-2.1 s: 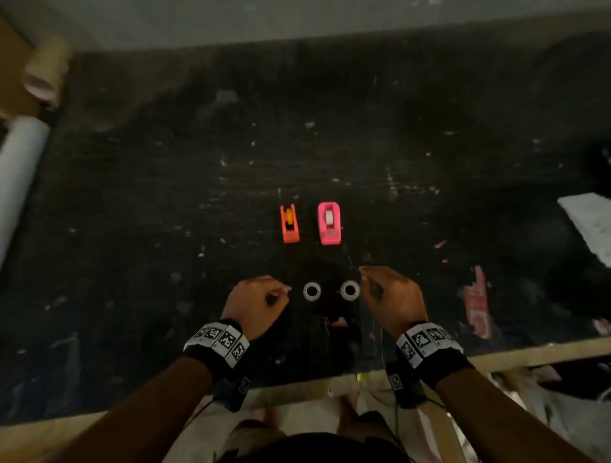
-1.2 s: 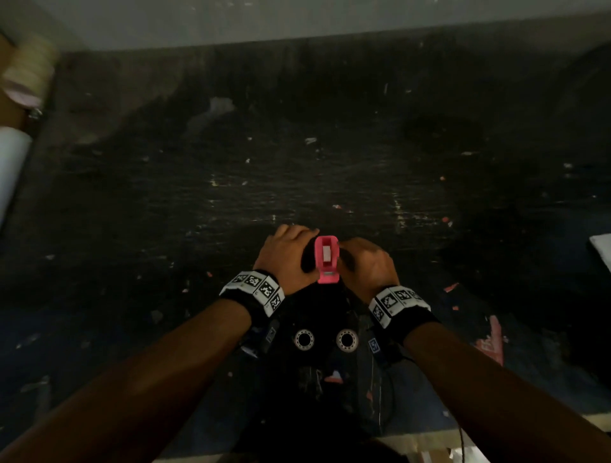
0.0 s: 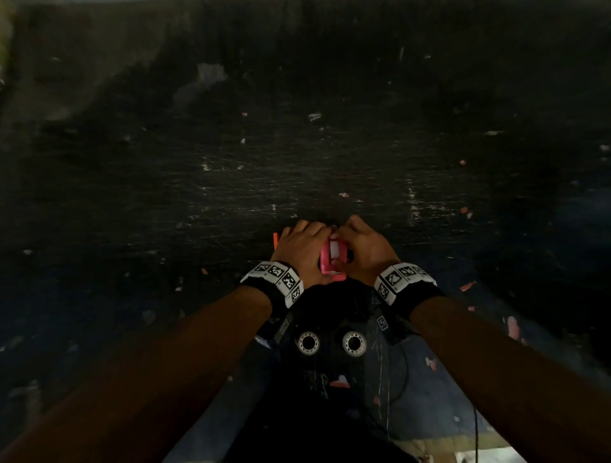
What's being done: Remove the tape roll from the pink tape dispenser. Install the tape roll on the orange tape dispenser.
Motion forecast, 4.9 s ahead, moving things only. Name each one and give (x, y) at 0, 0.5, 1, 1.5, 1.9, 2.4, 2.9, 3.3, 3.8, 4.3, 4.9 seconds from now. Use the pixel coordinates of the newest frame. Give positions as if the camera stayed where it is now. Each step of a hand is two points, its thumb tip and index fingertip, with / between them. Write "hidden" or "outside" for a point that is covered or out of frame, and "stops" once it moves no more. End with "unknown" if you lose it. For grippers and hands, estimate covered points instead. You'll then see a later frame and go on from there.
thin white tape roll: (334, 249) (339, 243) (345, 267) (328, 296) (342, 312) (389, 323) (392, 333) (392, 333) (392, 333) hidden hidden
clear tape roll: (354, 344) (354, 344) (354, 344) (354, 344) (354, 344) (354, 344) (351, 345) (340, 353) (340, 353) (342, 347) (337, 344)
small clear plastic spindle: hidden hidden (332, 265) (325, 293) (328, 308) (326, 333) (320, 348) (323, 344) (323, 348) (326, 353) (334, 350)
left hand: (343, 279)/(333, 227) (343, 280)/(332, 229) (319, 267)/(329, 257) (316, 289)/(330, 282) (321, 315)/(324, 299) (326, 338)/(325, 326) (320, 355)/(318, 343) (322, 353)/(320, 340) (321, 353)/(320, 342) (322, 360)/(322, 343) (327, 361)/(327, 338)
right hand: (331, 263)/(333, 239) (334, 251)/(337, 236) (346, 279)/(341, 251) (333, 309)/(337, 297) (339, 320)/(352, 306) (386, 333)/(383, 307) (348, 363)/(350, 335) (336, 369)/(339, 350) (335, 371)/(336, 350) (342, 369)/(343, 335) (341, 368)/(344, 336)

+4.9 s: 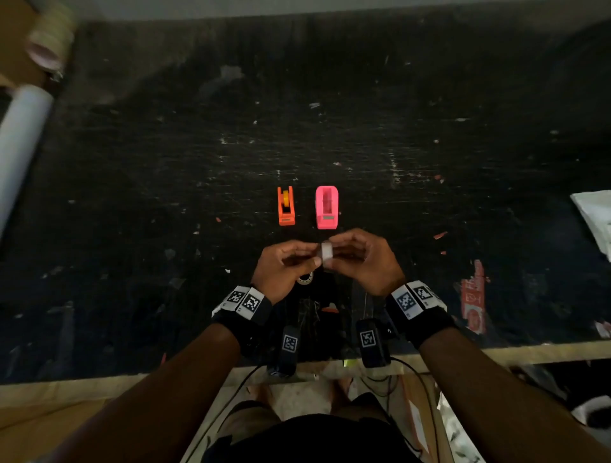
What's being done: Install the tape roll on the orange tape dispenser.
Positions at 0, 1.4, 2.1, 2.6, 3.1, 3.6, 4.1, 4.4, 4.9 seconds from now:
clear tape roll: (327, 254) (327, 195) stops
small clear plastic spindle: (324, 254) (326, 195) (325, 195) (325, 196) hidden hidden hidden hidden hidden
left hand: (317, 263)/(318, 247) (326, 200)/(322, 194) (326, 200)/(323, 193) (329, 197)/(325, 192) (322, 204)/(327, 190) (324, 195)/(320, 195) (322, 202)/(322, 195) (325, 214)/(324, 193) (324, 222)/(326, 190)
right hand: (328, 266)/(332, 244) (331, 202)/(330, 193) (334, 197)/(332, 193) (330, 193)/(332, 195) (335, 197)/(330, 196) (330, 212)/(327, 191) (331, 207)/(331, 205) (332, 211)/(328, 202) (334, 220)/(330, 215)

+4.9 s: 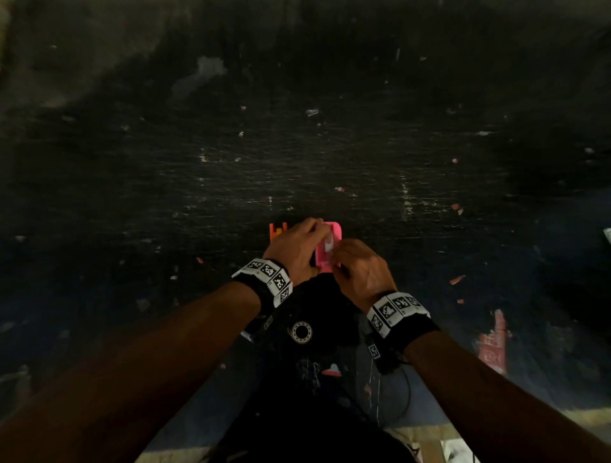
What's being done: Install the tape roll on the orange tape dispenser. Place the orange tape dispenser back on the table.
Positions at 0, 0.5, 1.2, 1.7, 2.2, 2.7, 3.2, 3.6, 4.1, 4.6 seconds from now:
orange tape dispenser body: (284, 228) (284, 228) (284, 228) (283, 237) (282, 246) (285, 246) (294, 271) (296, 297) (283, 317) (302, 315)
orange dispenser side plate: (272, 232) (272, 232) (272, 232) (272, 232) (270, 251) (268, 251) (264, 305) (257, 371) (224, 409) (212, 353)
yellow tape roll: (279, 231) (279, 231) (279, 231) (279, 235) (279, 238) (282, 238) (289, 259) (294, 286) (281, 303) (298, 303)
left hand: (325, 271)/(328, 230) (324, 273)/(329, 229) (324, 272)/(329, 229) (334, 271)/(327, 219) (285, 273)/(283, 212) (283, 278)/(281, 222) (292, 310)/(290, 238) (283, 312)/(279, 266) (261, 332)/(257, 289) (244, 325)/(246, 285)
right hand: (338, 269)/(333, 263) (337, 273)/(332, 269) (334, 265)/(335, 256) (337, 268)/(337, 263) (338, 271)/(336, 262) (331, 269)/(334, 257) (295, 283)/(293, 236) (297, 317)/(298, 264) (285, 333)/(286, 283) (299, 332)/(304, 283)

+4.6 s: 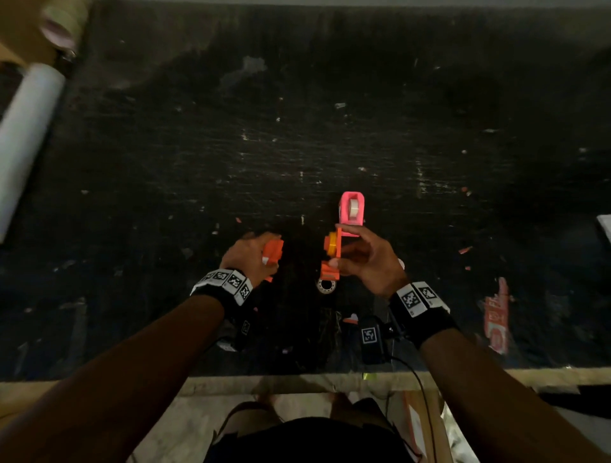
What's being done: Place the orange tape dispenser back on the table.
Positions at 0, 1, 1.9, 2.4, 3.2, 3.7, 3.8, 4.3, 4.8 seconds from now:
orange tape dispenser body: (334, 254) (352, 257) (373, 271) (359, 272) (341, 278) (342, 272) (343, 271) (338, 271) (337, 269)
orange dispenser side plate: (272, 256) hidden (296, 269) (296, 269) (296, 269) (296, 269) (296, 269) (273, 258) (321, 269)
clear tape roll: (327, 284) (327, 284) (330, 281) (336, 265) (334, 267) (338, 261) (340, 260) (337, 259) (335, 258)
yellow tape roll: (331, 243) (306, 243) hidden hidden hidden (300, 279) stops
left hand: (279, 270)/(282, 237) (312, 256)/(311, 233) (326, 293)/(339, 275) (336, 264)/(337, 262) (329, 265)/(335, 260) (309, 246)/(315, 243) (285, 242)/(289, 237) (277, 262)/(263, 251) (302, 262)/(304, 240)
right hand: (332, 266)/(337, 228) (351, 269)/(358, 233) (368, 283)/(379, 245) (356, 286)/(364, 241) (336, 290)/(340, 243) (344, 266)/(346, 242) (346, 264)/(348, 242) (342, 277)/(344, 242) (342, 276)/(344, 239)

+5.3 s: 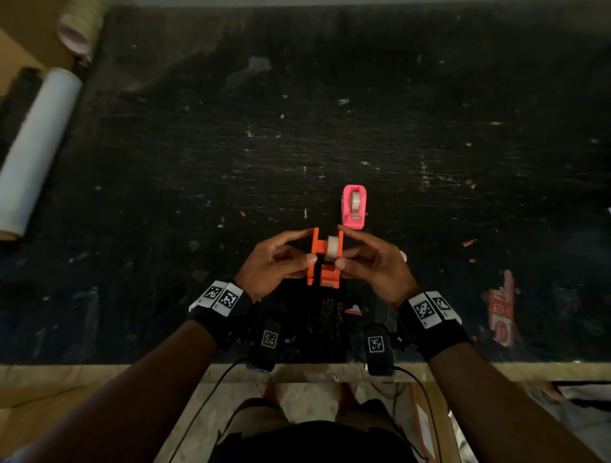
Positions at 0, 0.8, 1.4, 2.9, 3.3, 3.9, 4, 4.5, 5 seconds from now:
orange tape dispenser body: (333, 260) (334, 258) (335, 257) (333, 245) (331, 247) (322, 242) (323, 240) (320, 214) (322, 204)
orange dispenser side plate: (314, 255) (327, 260) (328, 257) (324, 243) (324, 244) (315, 240) (316, 236) (312, 206) (314, 195)
clear tape roll: (331, 248) (336, 247) (337, 244) (332, 232) (335, 231) (325, 231) (326, 229) (322, 204) (323, 196)
left hand: (312, 260)/(312, 232) (324, 260)/(322, 235) (324, 260)/(320, 229) (323, 233)/(328, 214) (326, 234)/(328, 216) (320, 233)/(311, 210) (320, 230)/(310, 211) (314, 206)/(308, 193) (318, 197)/(314, 187)
right hand: (339, 266)/(341, 230) (341, 265)/(343, 228) (341, 262)/(343, 226) (339, 249)/(342, 208) (334, 254)/(337, 230) (331, 252)/(333, 248) (329, 254)/(332, 249) (329, 237)/(320, 223) (325, 222)/(317, 208)

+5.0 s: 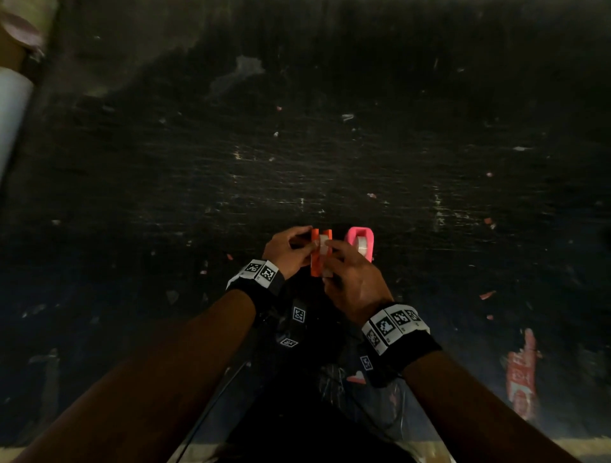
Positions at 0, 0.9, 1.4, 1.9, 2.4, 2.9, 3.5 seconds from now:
thin white tape roll: (409, 315) (409, 315) (409, 315) (399, 314) (358, 317) (274, 306) hidden
yellow tape roll: (296, 326) (296, 326) (296, 326) (296, 326) (285, 317) (231, 309) hidden
left hand: (318, 243)/(313, 228) (316, 281)/(318, 228) (315, 280)/(318, 227) (297, 307)/(290, 270) (295, 339)/(295, 311) (239, 318)/(239, 298) (318, 289)/(327, 231)
right hand: (327, 281)/(318, 262) (326, 286)/(321, 280) (325, 297)/(317, 282) (388, 320)/(392, 299) (358, 334)/(354, 309) (272, 323)/(268, 296) (365, 290)/(373, 225)

